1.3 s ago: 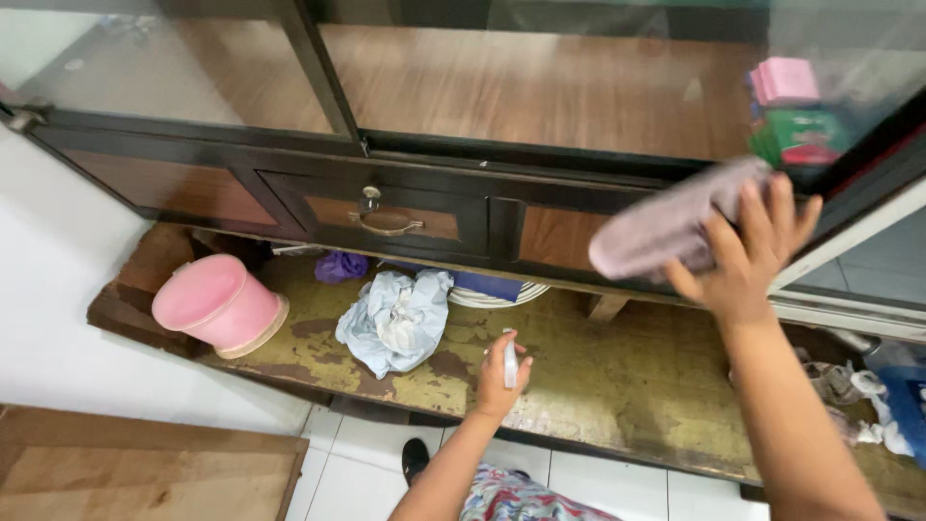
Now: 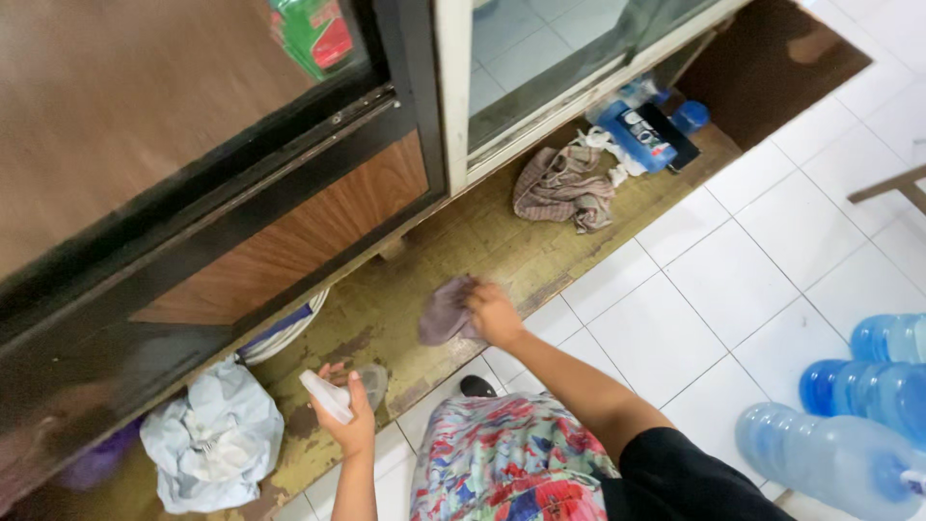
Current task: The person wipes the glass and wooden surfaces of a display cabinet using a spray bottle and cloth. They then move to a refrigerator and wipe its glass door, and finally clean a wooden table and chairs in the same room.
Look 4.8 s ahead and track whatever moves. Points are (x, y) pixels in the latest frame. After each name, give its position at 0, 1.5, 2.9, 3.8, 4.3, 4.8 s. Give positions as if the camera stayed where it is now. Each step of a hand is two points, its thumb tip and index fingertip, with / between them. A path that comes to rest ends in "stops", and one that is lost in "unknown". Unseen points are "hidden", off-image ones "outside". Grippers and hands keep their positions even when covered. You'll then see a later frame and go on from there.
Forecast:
purple cleaning cloth: (447, 311) (692, 260) outside (658, 92) (659, 103) (597, 111)
clear spray bottle with white trigger head: (339, 394) (633, 234) (636, 185) (600, 200) (595, 207) (576, 220)
left hand: (355, 376)/(328, 368) (655, 211)/(641, 207) (661, 160)/(639, 167) (617, 181)/(607, 180) (613, 185)/(602, 186) (592, 204)/(581, 199)
right hand: (472, 314)/(465, 304) (707, 255)/(699, 249) outside (686, 82)/(703, 57) (679, 86)/(698, 57) (614, 130)/(604, 118)

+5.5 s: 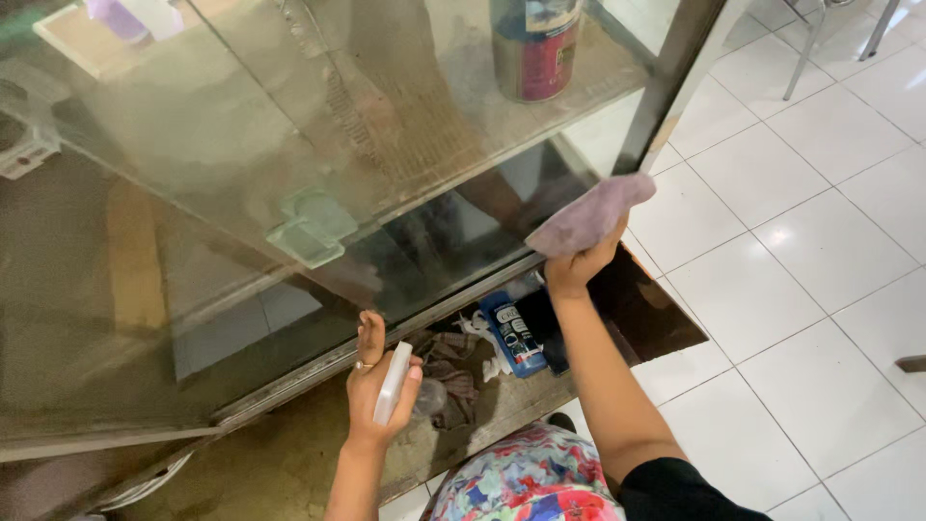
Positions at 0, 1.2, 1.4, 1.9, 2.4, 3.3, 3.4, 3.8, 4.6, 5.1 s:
purple cleaning cloth: (590, 216) (381, 231) (392, 317) (46, 194) (239, 258) (441, 334) (459, 329) (518, 337) (211, 171) (287, 220)
clear spray bottle with white trigger head: (398, 385) (405, 417) (388, 427) (368, 446) (359, 441) (430, 422) (438, 412) (440, 355) (374, 369) (282, 369)
left hand: (414, 369)/(412, 363) (417, 404)/(415, 399) (401, 412)/(402, 411) (380, 424)/(383, 413) (372, 420)/(380, 416) (445, 410)/(450, 410) (455, 404)/(458, 402) (461, 345)/(458, 346) (386, 349)/(393, 352) (290, 339)/(301, 340)
right hand: (469, 212)/(467, 189) (407, 245)/(399, 240) (406, 334)/(388, 330) (191, 192)/(179, 183) (270, 300)/(250, 301) (462, 342)/(442, 336) (485, 331)/(466, 325) (533, 308)/(497, 240) (237, 109)/outside (301, 172)/(206, 41)

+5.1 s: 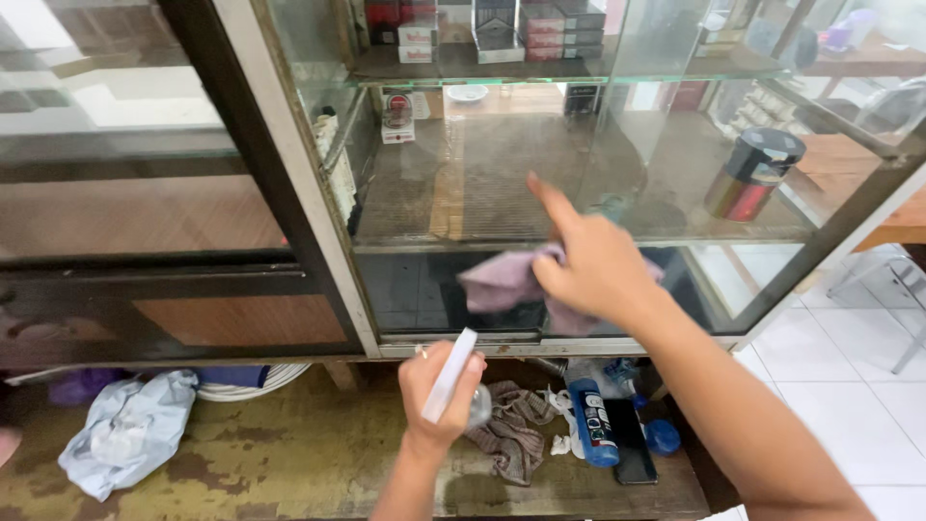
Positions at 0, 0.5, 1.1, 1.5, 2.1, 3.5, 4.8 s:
purple cleaning cloth: (518, 281) (539, 324) (715, 67) (441, 64) (356, 111) outside outside
clear spray bottle with white trigger head: (453, 381) (418, 327) (362, 335) (360, 333) (362, 338) (378, 338) (385, 341)
left hand: (472, 361)/(472, 367) (443, 292)/(446, 298) (378, 307)/(384, 305) (377, 316)/(379, 315) (376, 318)/(377, 327) (392, 320)/(385, 314) (400, 323)/(390, 319)
right hand: (545, 256)/(537, 167) (562, 304)/(539, 253) (644, 130)/(713, 96) (451, 132)/(445, 76) (398, 119)/(381, 107) outside outside

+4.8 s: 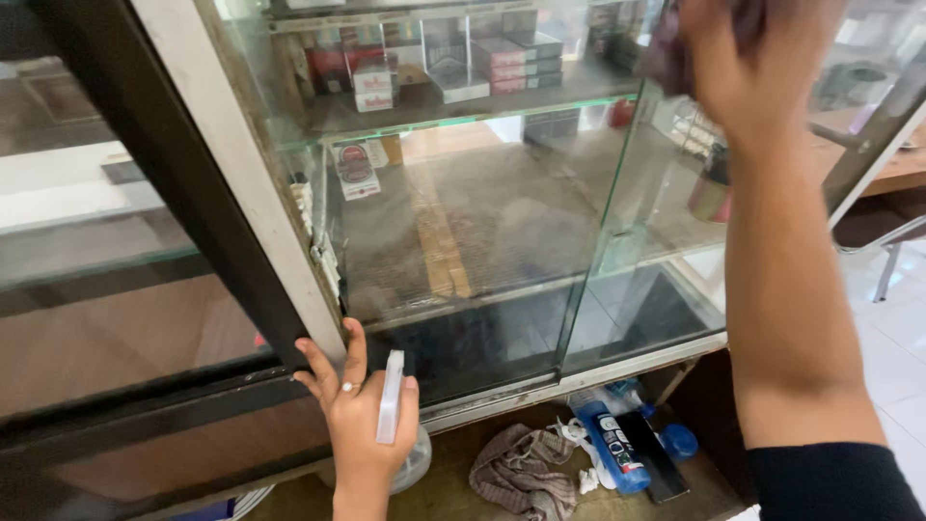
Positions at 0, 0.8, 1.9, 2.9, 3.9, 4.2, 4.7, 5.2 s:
purple cleaning cloth: (677, 51) hidden (525, 393) outside (906, 373) (840, 359) (731, 316) (662, 310)
clear spray bottle with white trigger head: (394, 405) (397, 489) outside outside outside outside outside outside
left hand: (408, 384)/(395, 379) (411, 464)/(409, 450) outside outside outside outside (915, 257)/(916, 262) (893, 144)/(898, 145)

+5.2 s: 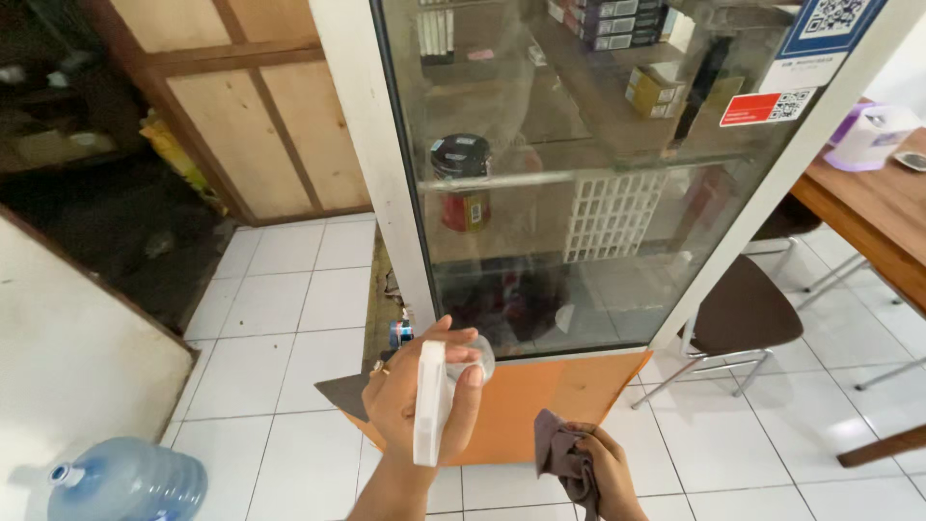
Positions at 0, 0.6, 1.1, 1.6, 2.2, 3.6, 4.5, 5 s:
purple cleaning cloth: (564, 456) (594, 454) (703, 349) outside outside outside (677, 171) (796, 77)
clear spray bottle with white trigger head: (435, 394) (531, 412) (519, 452) (475, 464) (469, 459) (490, 452) (502, 470) (502, 477)
left hand: (471, 366)/(458, 356) (566, 390)/(554, 395) (546, 431)/(534, 437) (498, 446)/(492, 447) (482, 449)/(477, 438) (514, 444)/(504, 431) (519, 454)/(515, 452) (523, 462)/(518, 464)
right hand: (582, 441)/(567, 428) (609, 442)/(593, 430) (735, 343)/(718, 317) outside outside outside (658, 231)/(665, 193) (778, 102)/(837, 43)

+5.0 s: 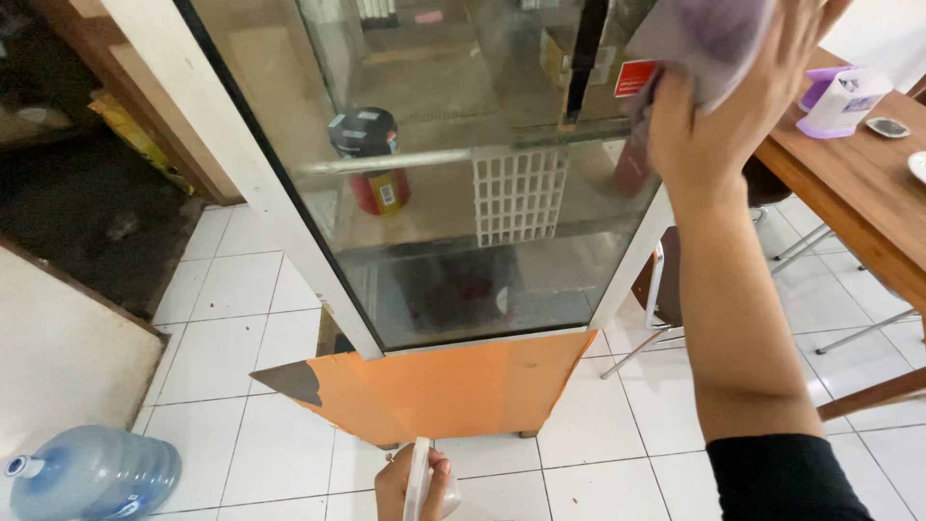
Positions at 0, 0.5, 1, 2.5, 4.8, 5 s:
purple cleaning cloth: (702, 51) (573, 304) (427, 278) (588, 158) outside outside
clear spray bottle with white trigger head: (421, 480) (413, 494) (411, 511) outside (434, 434) (425, 453)
left hand: (444, 465)/(440, 466) (437, 472)/(433, 474) (432, 483)/(428, 486) (417, 498)/(411, 504) (452, 437)/(445, 436) (449, 444)/(445, 441)
right hand: (683, 81)/(744, 11) (551, 311)/(588, 278) (458, 283)/(429, 268) (533, 168)/(523, 148) outside (701, 72)/(751, 0)

